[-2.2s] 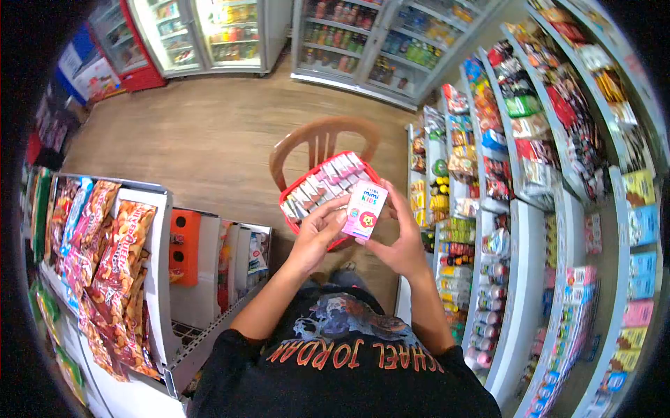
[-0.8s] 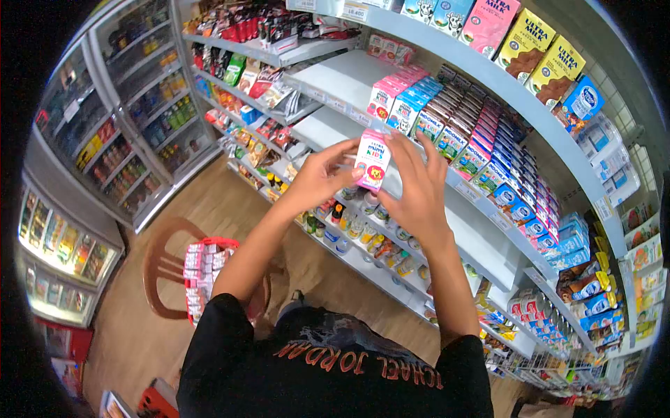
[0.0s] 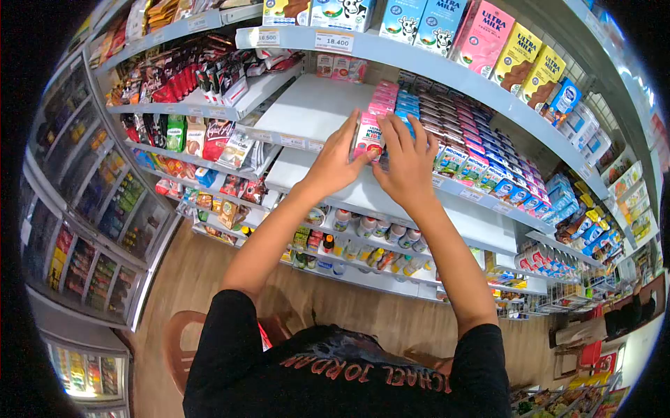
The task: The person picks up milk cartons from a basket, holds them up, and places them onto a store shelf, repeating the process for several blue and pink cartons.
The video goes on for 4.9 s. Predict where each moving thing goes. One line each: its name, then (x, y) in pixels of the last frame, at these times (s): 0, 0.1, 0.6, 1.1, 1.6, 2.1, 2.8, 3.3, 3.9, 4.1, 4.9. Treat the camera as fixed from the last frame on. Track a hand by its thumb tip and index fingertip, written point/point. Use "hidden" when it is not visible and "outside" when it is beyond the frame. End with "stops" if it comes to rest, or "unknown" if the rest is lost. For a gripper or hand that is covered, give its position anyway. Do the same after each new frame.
pink Ultra Mimi Kids milk carton: (368, 139) (370, 137) (373, 128) (376, 126) (375, 128) (373, 134) stops
left hand: (373, 149)/(358, 110) (375, 150)/(360, 110) (372, 145)/(367, 110) (371, 143)/(362, 109) (370, 144)/(362, 113) (308, 262)/(309, 255) (322, 370)/(313, 367) (322, 416)/(325, 416) (235, 386)/(222, 391) (227, 374)/(208, 379) (216, 379)/(206, 375)
right hand: (382, 160)/(384, 119) (381, 160)/(384, 119) (376, 151)/(382, 111) (379, 145)/(384, 108) (379, 147)/(383, 114) (408, 312)/(414, 302) (398, 294)/(397, 296) (343, 316)/(343, 314) (228, 358)/(210, 357) (221, 362)/(202, 367) (213, 368)/(185, 366)

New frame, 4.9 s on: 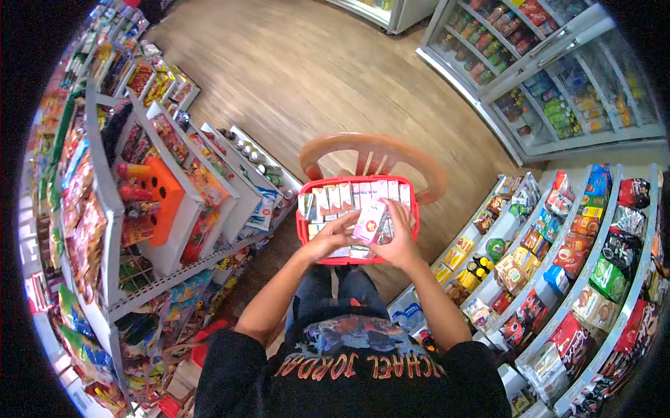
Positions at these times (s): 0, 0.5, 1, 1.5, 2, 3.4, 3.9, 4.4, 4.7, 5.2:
pink Ultra Mimi Kids milk carton: (370, 222) (342, 272) (298, 295) (323, 376) outside outside outside outside outside outside
left hand: (354, 238)/(362, 208) (329, 278)/(334, 247) (279, 302)/(294, 267) (308, 380)/(336, 361) outside outside outside outside outside outside
right hand: (369, 239)/(385, 198) (343, 305)/(368, 257) (275, 327)/(309, 297) (296, 390)/(346, 411) outside outside outside outside outside outside

